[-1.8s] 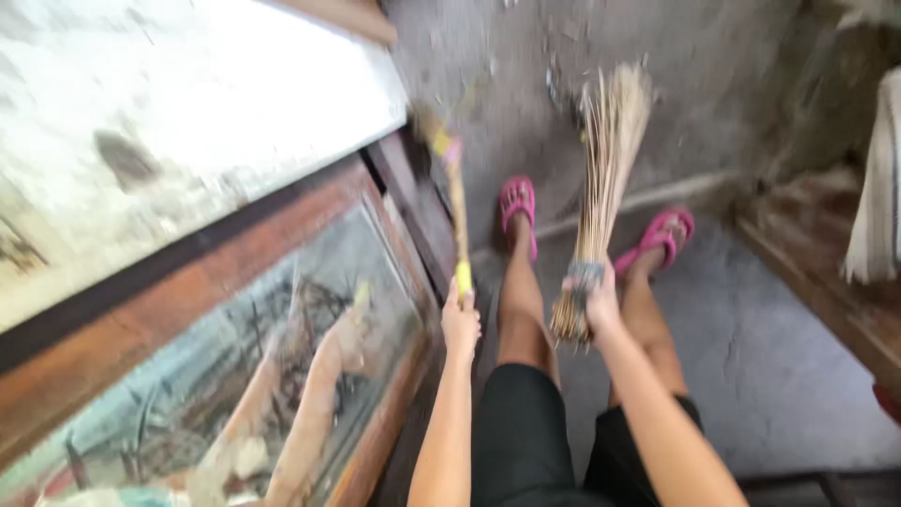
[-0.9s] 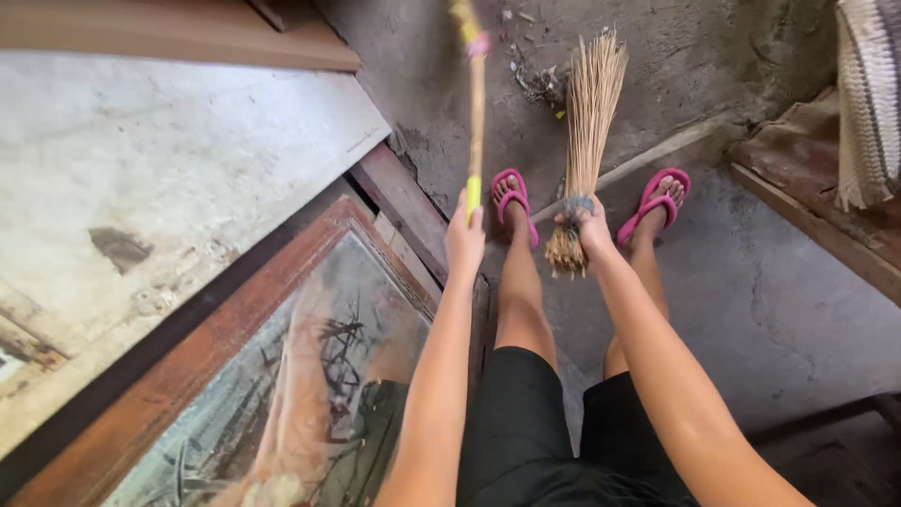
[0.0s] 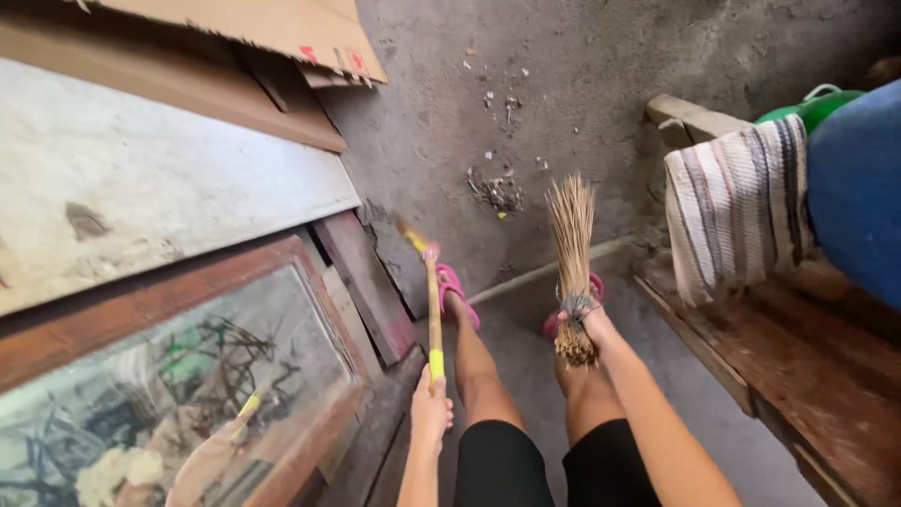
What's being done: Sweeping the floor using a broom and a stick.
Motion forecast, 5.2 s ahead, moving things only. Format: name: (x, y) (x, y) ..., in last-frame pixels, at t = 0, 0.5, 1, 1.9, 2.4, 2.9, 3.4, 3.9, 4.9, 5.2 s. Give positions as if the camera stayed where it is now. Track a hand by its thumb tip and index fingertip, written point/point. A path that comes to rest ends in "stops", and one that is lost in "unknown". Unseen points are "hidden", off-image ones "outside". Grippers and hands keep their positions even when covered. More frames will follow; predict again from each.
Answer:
soft broom with wooden handle and yellow bands: (432, 293) (511, 233) (551, 254) (537, 250) (484, 298) (535, 233) (524, 259) (561, 265) (562, 198) (613, 219)
tied bundle stick broom: (573, 268) (621, 257) (616, 255) (625, 248) (615, 292) (628, 299) (629, 302) (629, 309) (621, 290) (620, 294)
left hand: (442, 375)/(436, 357) (516, 318)/(512, 303) (565, 320)/(565, 313) (503, 361)/(495, 351) (472, 288)/(473, 277) (483, 241)/(482, 234) (494, 259)/(489, 259) (503, 297)/(501, 284) (527, 264)/(519, 241) (586, 266)/(583, 266)
right hand: (564, 308)/(567, 300) (619, 309)/(622, 294) (623, 300)/(621, 295) (620, 302)/(632, 281) (598, 331)/(603, 313) (591, 340)/(608, 323) (591, 345)/(610, 324) (592, 360)/(620, 342) (584, 331)/(601, 324) (588, 325)/(596, 324)

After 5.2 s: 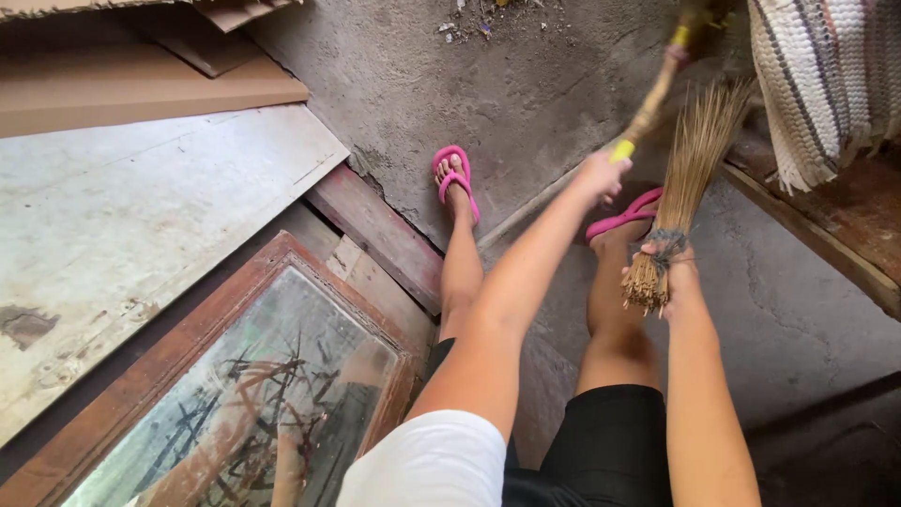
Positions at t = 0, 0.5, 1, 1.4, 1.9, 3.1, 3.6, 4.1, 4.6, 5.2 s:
soft broom with wooden handle and yellow bands: (659, 87) (590, 157) (475, 20) (340, 122) outside outside outside outside outside outside
tied bundle stick broom: (684, 194) (647, 179) (572, 117) (596, 59) outside outside outside outside outside outside
left hand: (630, 162)/(626, 162) (513, 246)/(511, 215) (425, 99)/(418, 68) (344, 256)/(340, 235) outside outside outside outside outside outside
right hand: (646, 245)/(656, 239) (604, 256)/(613, 242) (553, 160)/(553, 156) (564, 151)/(563, 151) outside outside outside outside outside outside

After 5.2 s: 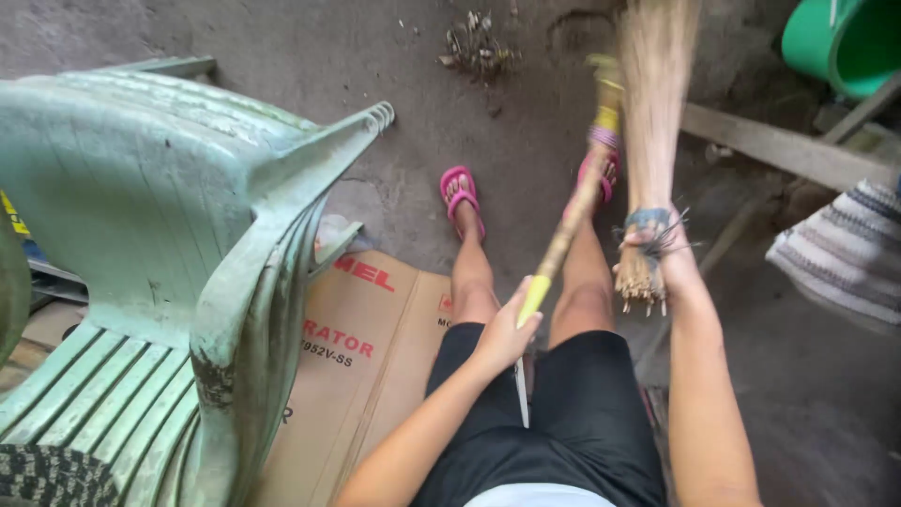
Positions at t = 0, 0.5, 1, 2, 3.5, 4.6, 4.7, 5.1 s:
soft broom with wooden handle and yellow bands: (584, 190) (442, 135) (534, 172) (587, 49) outside outside outside outside
tied bundle stick broom: (652, 152) (526, 155) (571, 158) (604, 80) (646, 26) outside outside outside
left hand: (539, 315)/(529, 274) (419, 217)/(414, 197) (503, 225)/(500, 204) (550, 165)/(540, 137) (603, 49)/(596, 31) (423, 36)/(405, 10) (455, 57)/(444, 36) (352, 21)/outside
right hand: (630, 240)/(649, 204) (515, 194)/(524, 181) (546, 205)/(564, 189) (587, 147)/(609, 120) (603, 87)/(615, 68) (525, 22)/outside (559, 35)/outside (424, 9)/outside

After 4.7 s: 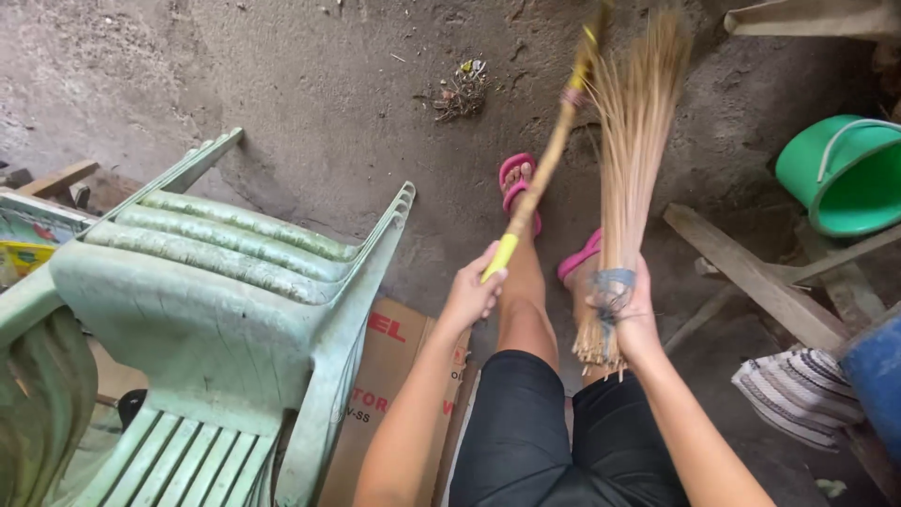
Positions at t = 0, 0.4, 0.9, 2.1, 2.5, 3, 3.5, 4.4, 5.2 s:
soft broom with wooden handle and yellow bands: (553, 152) (402, 110) (357, 155) (393, 187) (502, 272) (379, 227) (321, 171) (697, 24) (814, 137)
tied bundle stick broom: (626, 194) (461, 155) (547, 225) (629, 195) (669, 207) (657, 178) (500, 137) (595, 86) outside
left hand: (499, 273)/(488, 239) (411, 227)/(392, 199) (373, 242)/(354, 221) (419, 297)/(407, 275) (505, 331)/(514, 342) (437, 285)/(414, 284) (357, 235)/(360, 237) (621, 173)/(605, 152) (701, 106)/(666, 81)
right hand: (590, 289)/(624, 241) (475, 226)/(472, 198) (543, 285)/(545, 274) (633, 272)/(632, 247) (677, 273)/(676, 258) (654, 255)/(655, 242) (494, 209)/(498, 207) (613, 162)/(582, 144) (742, 249)/(737, 233)

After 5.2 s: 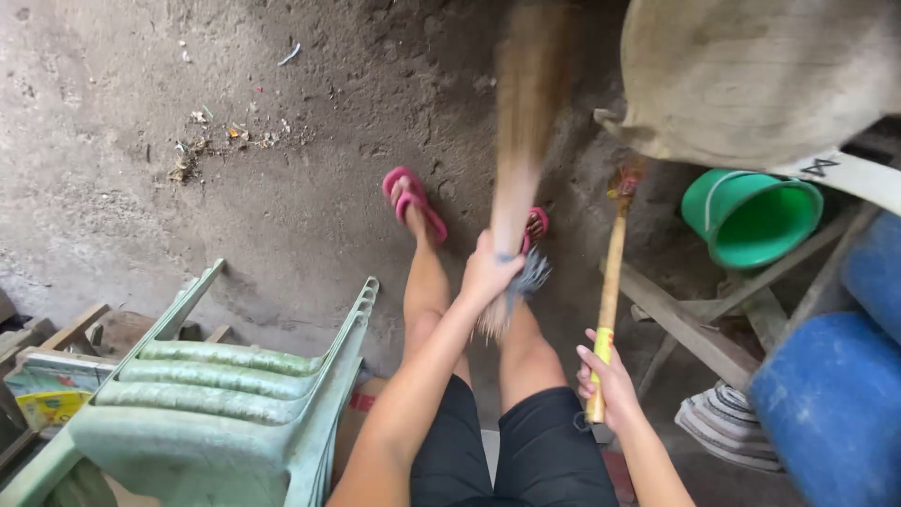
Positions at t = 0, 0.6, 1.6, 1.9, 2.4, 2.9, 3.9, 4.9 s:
soft broom with wooden handle and yellow bands: (615, 261) (544, 235) (515, 183) (493, 156) (343, 145) (238, 196) (471, 350) (330, 220)
tied bundle stick broom: (518, 169) (344, 130) (328, 104) (426, 76) (181, 148) (259, 171) (159, 64) outside
left hand: (522, 257)/(499, 237) (347, 214)/(321, 207) (347, 186)/(327, 190) (393, 109)/(385, 102) (216, 200)/(242, 210) (334, 264)/(359, 258) (503, 366)/(511, 374) (368, 201)/(389, 207)
right hand: (580, 360)/(585, 338) (538, 317)/(530, 305) (508, 270)/(501, 266) (495, 246)/(497, 252) (378, 218)/(371, 224) (314, 254)/(332, 263) (236, 113)/(256, 108) outside

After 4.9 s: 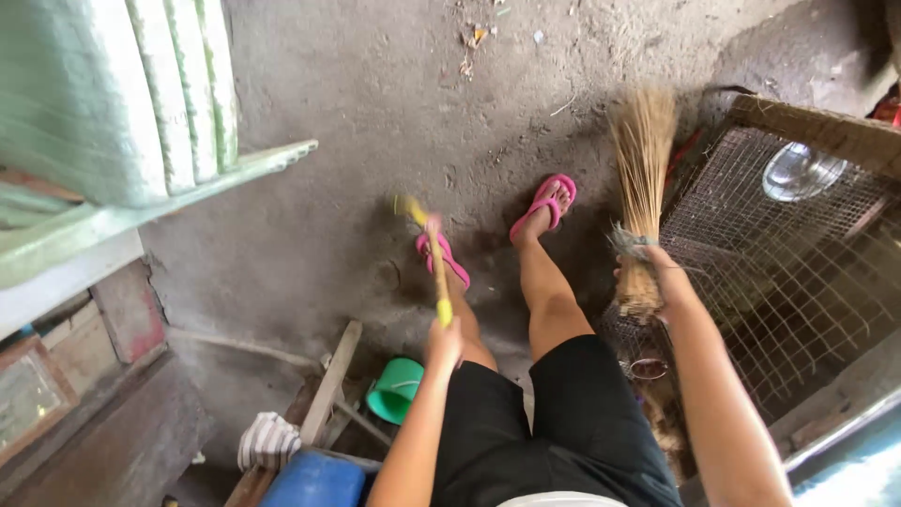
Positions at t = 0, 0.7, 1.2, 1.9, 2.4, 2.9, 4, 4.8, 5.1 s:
soft broom with wooden handle and yellow bands: (436, 256) (418, 203) (519, 59) (408, 47) (250, 145) outside outside (452, 109) outside
tied bundle stick broom: (641, 204) (639, 201) (619, 101) (495, 89) (435, 56) outside outside outside (743, 61)
left hand: (456, 318)/(450, 326) (455, 275)/(449, 270) (509, 181)/(499, 161) (455, 136)/(440, 129) (290, 202)/(265, 195) outside (447, 69)/(421, 67) (496, 154)/(496, 168) (641, 82)/(616, 70)
right hand: (642, 246)/(625, 254) (627, 242)/(620, 239) (625, 162)/(614, 164) (528, 110)/(503, 137) (454, 125)/(457, 114) (545, 16)/(540, 12) (727, 29)/(706, 41) (749, 56)/(720, 77) (747, 112)/(722, 128)

